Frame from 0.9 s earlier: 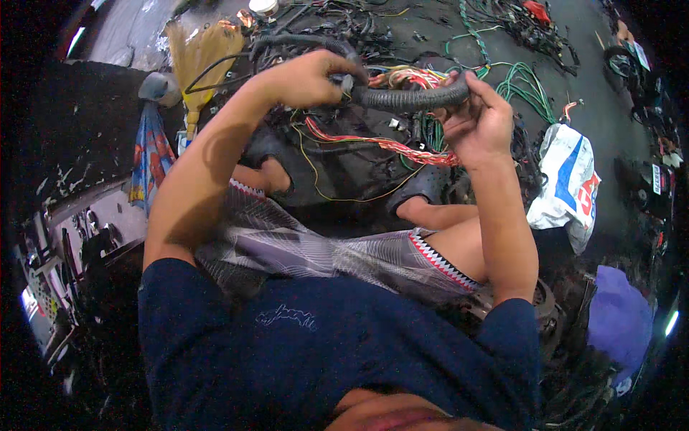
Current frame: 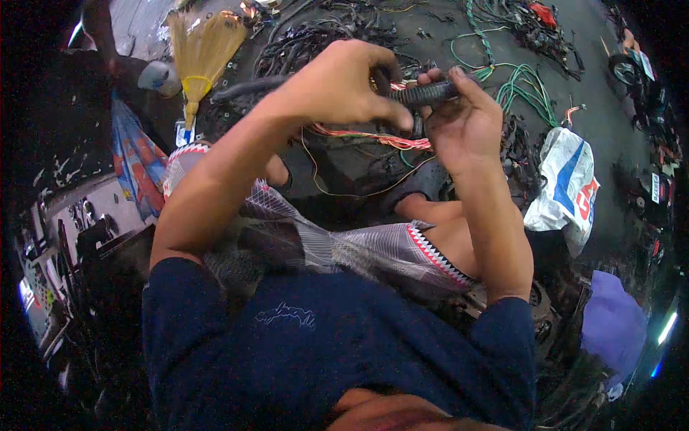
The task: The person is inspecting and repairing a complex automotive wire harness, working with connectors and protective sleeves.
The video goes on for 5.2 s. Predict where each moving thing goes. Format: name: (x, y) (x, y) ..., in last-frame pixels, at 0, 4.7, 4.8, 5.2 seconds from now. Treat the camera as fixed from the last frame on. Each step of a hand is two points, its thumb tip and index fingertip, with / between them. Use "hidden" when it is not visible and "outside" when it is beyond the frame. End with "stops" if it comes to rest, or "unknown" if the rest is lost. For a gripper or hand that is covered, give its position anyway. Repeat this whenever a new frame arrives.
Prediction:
wire harness with black corrugated sleeve: (415, 97) (247, 142) (265, 132) (362, 115)
right hand: (472, 68)/(445, 67) (348, 89)/(343, 101) (361, 85)/(355, 86) (331, 118)/(338, 103)

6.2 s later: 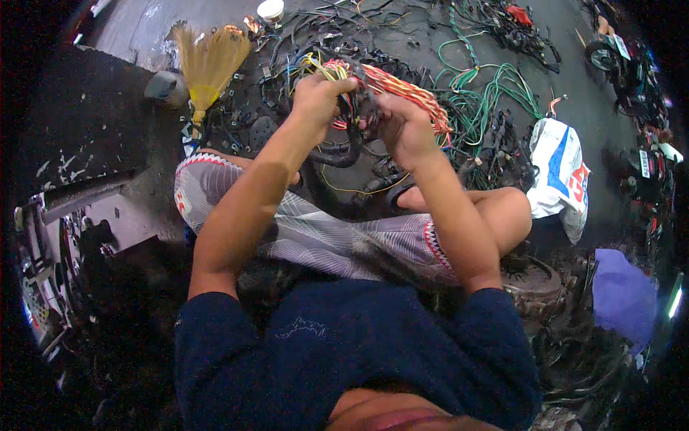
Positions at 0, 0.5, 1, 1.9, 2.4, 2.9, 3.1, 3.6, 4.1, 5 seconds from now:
wire harness with black corrugated sleeve: (361, 102) (340, 81) (340, 69) (354, 60) (372, 59) (396, 49) (395, 48) (370, 73) (360, 89) (351, 108)
left hand: (355, 81)/(354, 80) (316, 64)/(322, 68) (303, 43)/(322, 46) (302, 33)/(317, 37) (347, 41)/(354, 42) (370, 32)/(373, 34) (359, 50)/(362, 60) (325, 73)/(335, 78) (353, 117)/(355, 98) (355, 127)/(340, 118)
right hand: (385, 98)/(382, 97) (419, 89)/(408, 84) (424, 114)/(424, 122) (336, 210)/(341, 191) (395, 89)/(401, 81) (442, 52)/(426, 58) (448, 45)/(431, 50) (434, 55)/(443, 49) (357, 107)/(366, 101) (380, 110)/(380, 123)

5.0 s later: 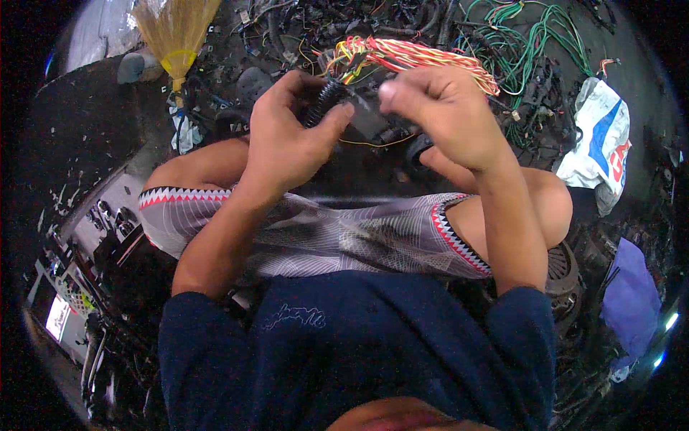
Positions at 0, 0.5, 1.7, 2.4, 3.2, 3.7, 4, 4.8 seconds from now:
wire harness with black corrugated sleeve: (339, 84) (336, 82) (347, 67) (339, 73) (354, 77) (351, 86) (346, 95) (353, 64)
left hand: (349, 112)/(327, 93) (339, 106)/(325, 84) (328, 93)/(316, 67) (323, 72)/(324, 77) (341, 98)/(331, 78) (321, 71)/(314, 75) (318, 81)/(313, 90) (344, 100)/(342, 85)
right hand: (383, 93)/(386, 107) (372, 103)/(365, 95) (345, 78)/(339, 68) (344, 70)/(348, 73) (368, 44)/(355, 50) (358, 63)/(365, 56) (342, 99)/(339, 79) (380, 61)/(375, 49)

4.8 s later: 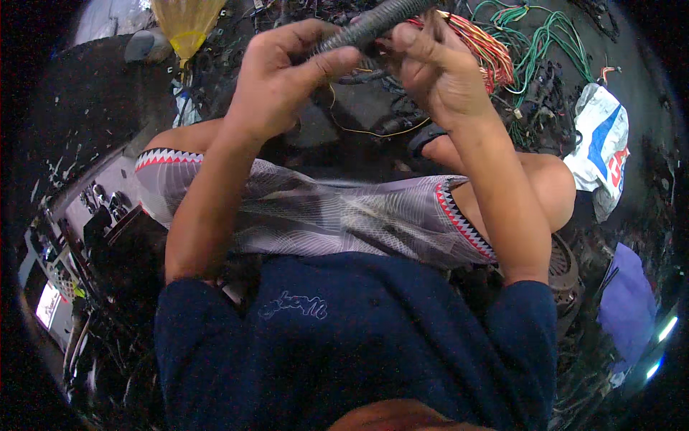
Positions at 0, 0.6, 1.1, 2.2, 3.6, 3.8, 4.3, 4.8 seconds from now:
wire harness with black corrugated sleeve: (366, 28) (348, 21) (399, 114) (361, 24) (326, 26) (357, 49) (378, 37) (379, 26)
left hand: (356, 59)/(353, 50) (339, 30)/(323, 20) (385, 133)/(393, 106) (320, 17)/(314, 19) (306, 50)/(304, 14) (338, 63)/(349, 34) (347, 81)/(352, 44) (346, 56)/(348, 31)
right hand: (392, 25)/(387, 17) (381, 42)/(384, 44) (382, 27)/(381, 32) (339, 86)/(342, 93) (376, 115)/(371, 91) (375, 43)/(365, 47) (442, 6)/(420, 17) (445, 5)/(409, 14)

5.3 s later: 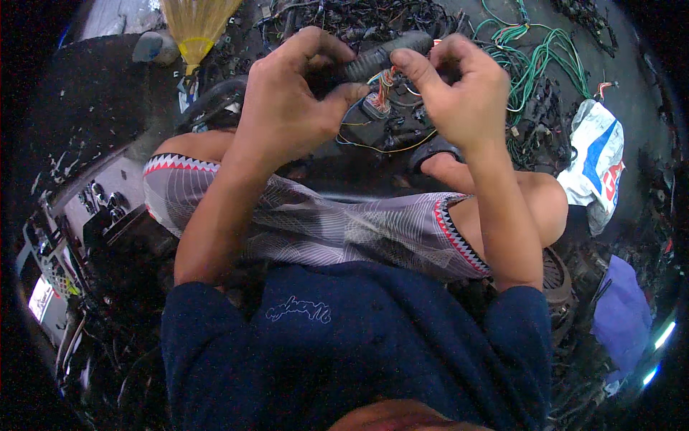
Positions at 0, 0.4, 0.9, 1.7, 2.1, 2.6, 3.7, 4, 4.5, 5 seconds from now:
wire harness with black corrugated sleeve: (377, 59) (374, 95) (374, 107) (382, 49) (382, 44) (380, 46) (381, 71) (365, 87) (365, 74) (393, 61)
left hand: (360, 86)/(347, 54) (359, 116)/(353, 82) (365, 129)/(362, 96) (351, 65)/(347, 57) (354, 61)/(342, 34) (355, 58)/(347, 39) (350, 59)/(345, 58) (336, 53)/(332, 59) (338, 48)/(331, 51) (362, 66)/(350, 66)
right hand: (407, 61)/(425, 67) (396, 92)/(389, 74) (388, 81)/(394, 79) (369, 90)/(372, 83) (381, 74)/(374, 84) (418, 82)/(421, 102) (385, 87)/(394, 56) (372, 100)/(385, 73) (349, 108)/(369, 48) (389, 73)/(393, 34)

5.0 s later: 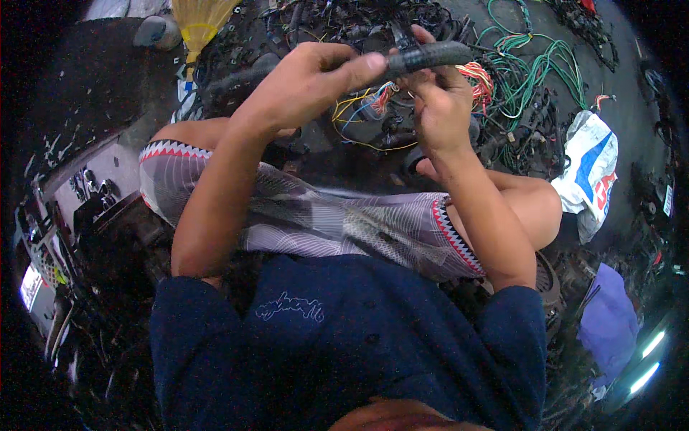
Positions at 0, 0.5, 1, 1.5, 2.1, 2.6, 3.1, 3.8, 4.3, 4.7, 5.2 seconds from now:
wire harness with black corrugated sleeve: (404, 62) (408, 66) (390, 30) (410, 95) (399, 122) (398, 115) (392, 92) (425, 35) (421, 39) (416, 36) (406, 65)
left hand: (374, 64)/(360, 63) (391, 76)/(383, 96) (362, 22)/(338, 39) (390, 113)/(378, 104) (397, 148)/(373, 115) (399, 139)/(384, 100) (395, 119)/(383, 63) (353, 66)/(346, 33) (343, 56)/(332, 26) (349, 67)/(336, 33) (375, 104)/(355, 74)
right hand: (399, 74)/(405, 36) (389, 84)/(379, 41) (391, 73)/(394, 86) (491, 34)/(484, 40) (410, 31)/(444, 33) (421, 22)/(434, 22) (415, 116)/(402, 62) (494, 62)/(501, 44) (473, 60)/(490, 46) (477, 50)/(491, 42) (454, 64)/(473, 49)

